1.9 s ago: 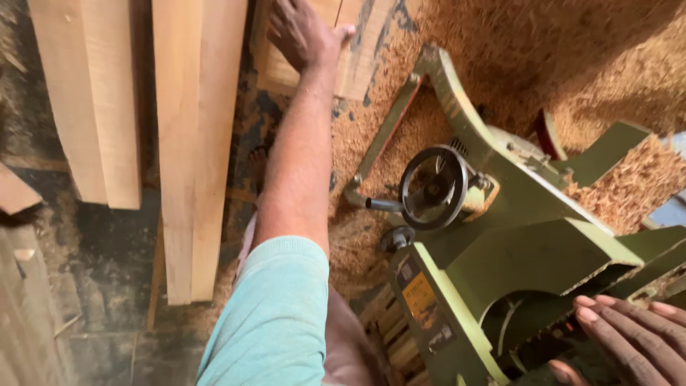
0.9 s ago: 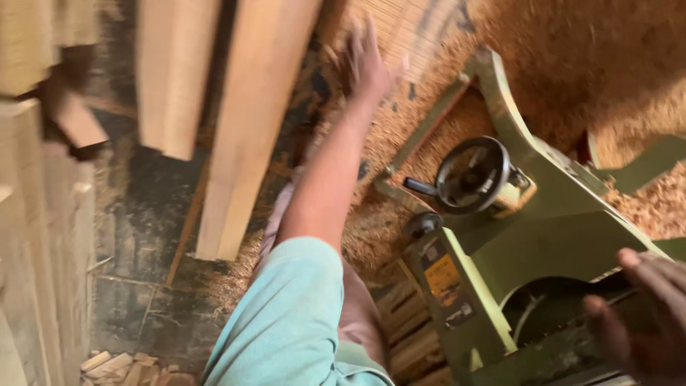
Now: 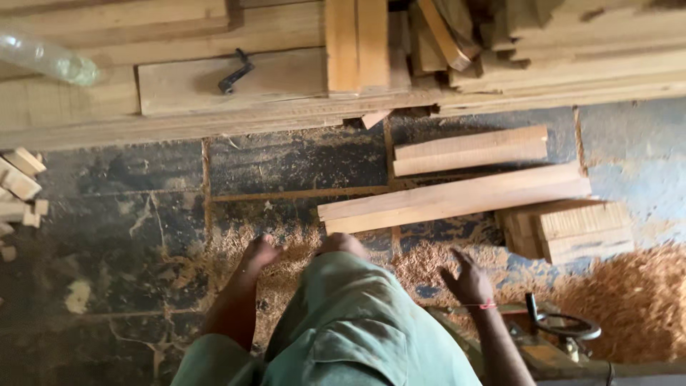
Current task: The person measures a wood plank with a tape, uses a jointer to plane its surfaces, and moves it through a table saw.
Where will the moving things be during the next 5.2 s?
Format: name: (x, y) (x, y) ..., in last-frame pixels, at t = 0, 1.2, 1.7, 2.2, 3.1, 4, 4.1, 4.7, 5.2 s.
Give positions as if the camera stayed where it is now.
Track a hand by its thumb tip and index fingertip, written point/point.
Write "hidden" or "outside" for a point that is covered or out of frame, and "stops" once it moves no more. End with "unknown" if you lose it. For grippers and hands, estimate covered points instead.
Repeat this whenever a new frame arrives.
short wooden plank: (342, 41) (370, 31) (349, 93) (441, 179) outside outside outside outside outside
left hand: (291, 244)/(273, 231) (222, 208)/(214, 202) (287, 136)/(291, 130) (434, 189)/(444, 182) outside outside outside outside outside
right hand: (440, 268)/(455, 246) (342, 84)/(374, 60) (371, 157)/(356, 147) (436, 265)/(486, 245) outside outside outside outside outside

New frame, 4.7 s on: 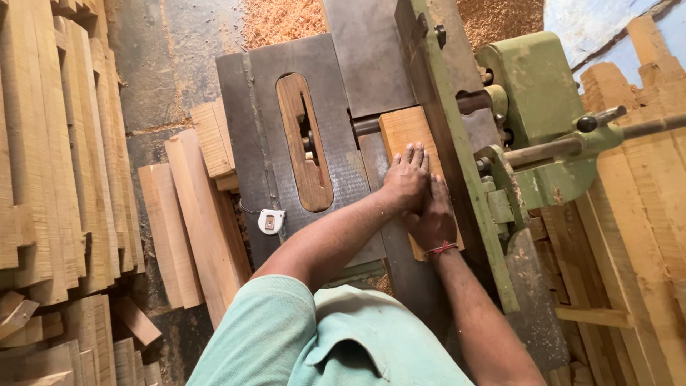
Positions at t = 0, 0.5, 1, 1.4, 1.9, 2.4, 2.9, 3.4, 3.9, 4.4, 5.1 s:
short wooden plank: (420, 182) (413, 180) (405, 174) (409, 170) (401, 155) (401, 150) (391, 147) (387, 149) (388, 136) (418, 166) (512, 376)
left hand: (422, 201)/(425, 150) (414, 198)/(415, 148) (403, 193)/(407, 141) (407, 189)/(411, 137) (403, 159)/(406, 123) (398, 154)/(403, 118) (388, 168)/(393, 115) (383, 172)/(386, 117) (381, 156)/(378, 114) (355, 328)/(343, 301) outside/(515, 383)
right hand: (408, 210)/(431, 176) (400, 205)/(419, 172) (393, 197)/(409, 165) (396, 194)/(414, 161) (380, 178)/(406, 147) (385, 178)/(405, 145) (376, 174)/(396, 142) (373, 175)/(393, 143) (376, 163)/(392, 127) (444, 195)/(423, 166) outside/(529, 376)

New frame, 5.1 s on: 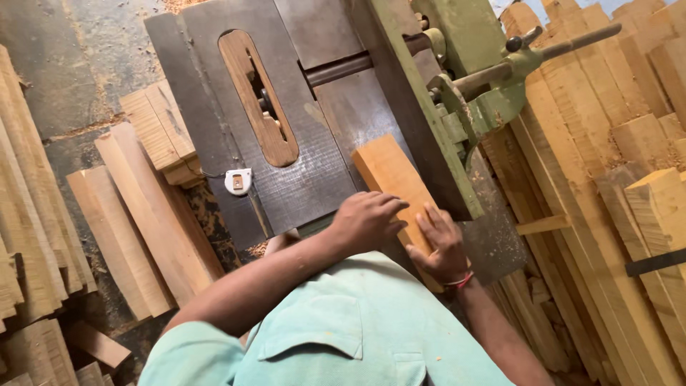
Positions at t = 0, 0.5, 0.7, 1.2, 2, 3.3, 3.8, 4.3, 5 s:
short wooden plank: (405, 209) (410, 180) (403, 166) (400, 159) (398, 157) (391, 149) stops
left hand: (402, 228)/(403, 203) (410, 183)/(406, 152) (406, 162)/(399, 138) (404, 154)/(396, 133) (401, 158)/(395, 130) (391, 152)/(389, 123) (393, 148)/(389, 120) (393, 152)/(390, 121) (394, 158)/(394, 122)
right hand: (408, 246)/(420, 214) (405, 199)/(418, 174) (399, 185)/(413, 158) (400, 178)/(411, 151) (396, 180)/(406, 149) (388, 172)/(398, 142) (386, 171)/(399, 139) (387, 170)/(398, 140) (385, 170)/(397, 145)

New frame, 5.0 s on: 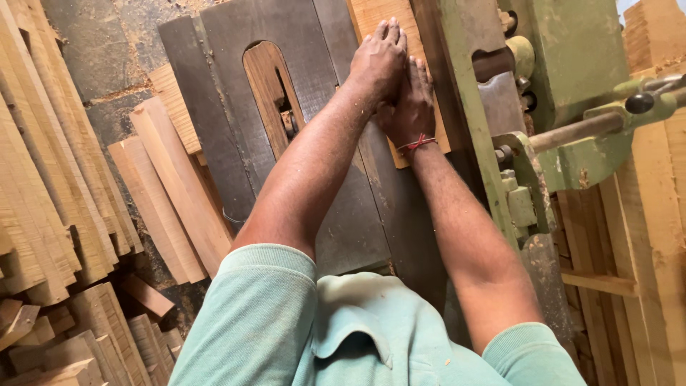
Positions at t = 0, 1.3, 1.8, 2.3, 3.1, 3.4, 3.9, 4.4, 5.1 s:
short wooden plank: (397, 71) (411, 84) (400, 66) (392, 52) (460, 162) (498, 184) (393, 187) (380, 186) (565, 351)
left hand: (395, 81)/(399, 27) (394, 87)/(390, 65) (330, 152)/(305, 114) (236, 255)/(211, 235) (418, 216)/(467, 179) (440, 260)/(476, 209) (336, 189)/(399, 172) (342, 201)/(391, 191) (421, 212)/(408, 163)
right hand: (382, 100)/(399, 64) (382, 92)/(401, 67) (373, 75)/(395, 55) (368, 68)/(392, 24) (546, 246)/(505, 195) (537, 255)/(515, 200) (454, 332)/(492, 284) (429, 326)/(456, 285) outside

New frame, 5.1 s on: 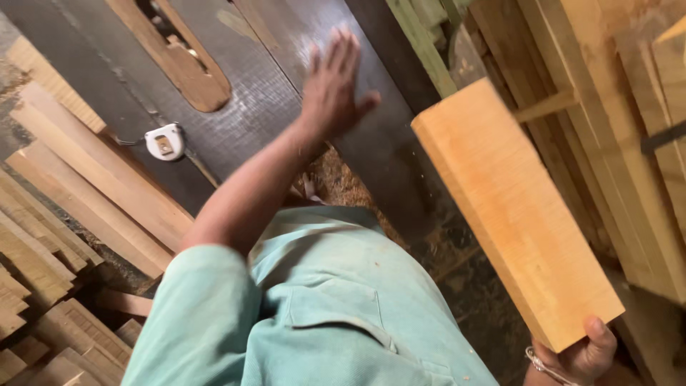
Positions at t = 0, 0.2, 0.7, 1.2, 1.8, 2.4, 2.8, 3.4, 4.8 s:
short wooden plank: (517, 214) (518, 210) (462, 206) (383, 65) (366, 66) (368, 58) (366, 56) (363, 56) (366, 47)
left hand: (379, 104)/(360, 48) (394, 164)/(381, 116) (383, 212)/(378, 203) (375, 129)/(371, 119) (394, 48)/(379, 7) (397, 45)/(383, 4) (395, 42)/(382, 3) (394, 43)/(379, 2) (399, 29)/outside
right hand: (592, 323)/(578, 294) (598, 318)/(589, 288) (519, 281)/(516, 256) (454, 184)/(460, 166) (371, 90)/(398, 51) (367, 85)/(397, 46) (363, 86)/(394, 45) (361, 84)/(391, 43) (361, 74)/(395, 31)

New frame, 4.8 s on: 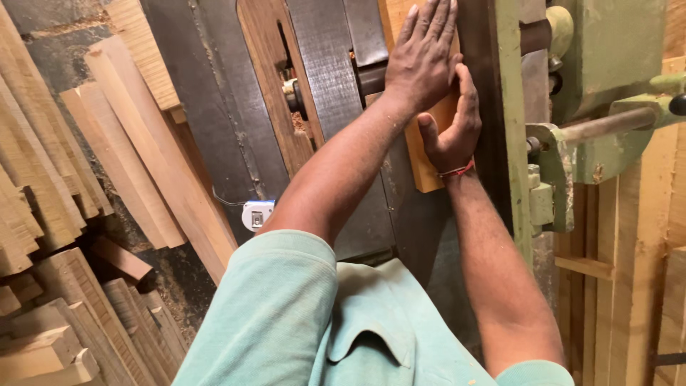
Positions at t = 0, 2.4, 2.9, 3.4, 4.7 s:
short wooden plank: (426, 81) (445, 50) (431, 54) (421, 37) (363, 127)
right hand: (418, 118)/(462, 66) (437, 41)/outside (418, 47)/(438, 23) (405, 43)/outside (389, 196)/(413, 153)

